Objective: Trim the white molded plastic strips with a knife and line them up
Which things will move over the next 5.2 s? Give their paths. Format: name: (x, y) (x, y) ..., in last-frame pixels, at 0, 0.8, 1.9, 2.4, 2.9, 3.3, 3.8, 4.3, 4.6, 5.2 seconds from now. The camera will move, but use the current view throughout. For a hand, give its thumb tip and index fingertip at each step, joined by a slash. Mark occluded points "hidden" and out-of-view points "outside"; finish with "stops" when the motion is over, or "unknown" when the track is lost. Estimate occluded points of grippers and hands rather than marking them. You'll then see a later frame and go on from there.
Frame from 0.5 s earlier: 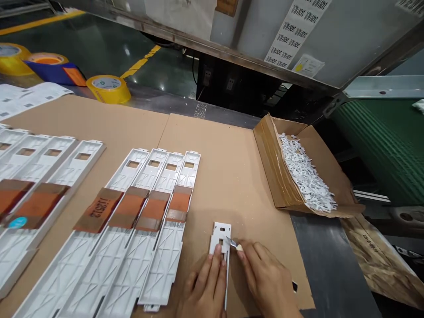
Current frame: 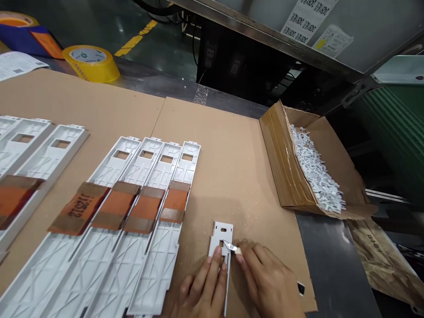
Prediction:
small trimming knife: (237, 251) (238, 250) (251, 226) (239, 205) (262, 207) (242, 244) stops
right hand: (244, 256)/(239, 251) (241, 254)/(238, 247) (244, 227)/(245, 232) (231, 223)/(239, 234) (241, 224)/(244, 225) (244, 244)/(240, 236) (243, 247)/(240, 242) (243, 245)/(239, 242) (243, 248)/(240, 241) (248, 248)/(237, 240)

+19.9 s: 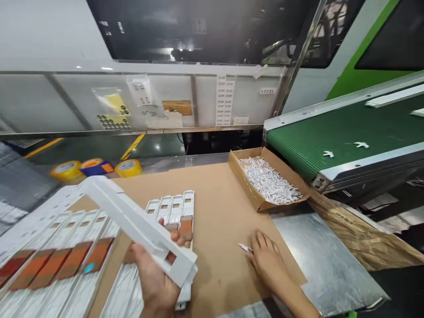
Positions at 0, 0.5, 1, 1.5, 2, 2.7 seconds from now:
small trimming knife: (249, 250) outside outside outside outside outside
long white plastic strip with one end window: (140, 227) (146, 270) (148, 285) (152, 286) (155, 281) (161, 277)
left hand: (141, 237)/(163, 223) (142, 270)/(160, 256) (144, 286)/(164, 266) (147, 289)/(166, 275) (150, 285)/(171, 268) (156, 281)/(177, 264)
right hand: (250, 242)/(249, 236) outside/(227, 312) outside outside outside outside

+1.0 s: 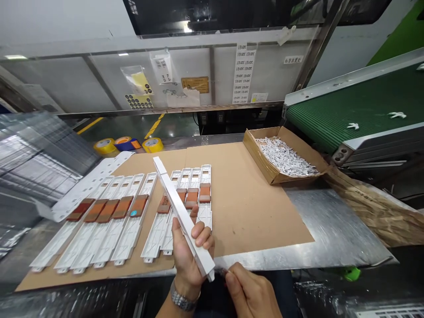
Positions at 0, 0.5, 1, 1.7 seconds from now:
small trimming knife: (225, 273) (227, 277) (229, 277) (227, 285)
long white plastic strip with one end window: (184, 217) (187, 218) (189, 216) (193, 215)
left hand: (180, 219)/(195, 206) (183, 221)/(197, 211) (185, 219)/(200, 208) (188, 218)/(204, 208)
right hand: (227, 274)/(233, 294) (228, 277)/(235, 299) (228, 278)/(237, 300) (227, 283)/(240, 306)

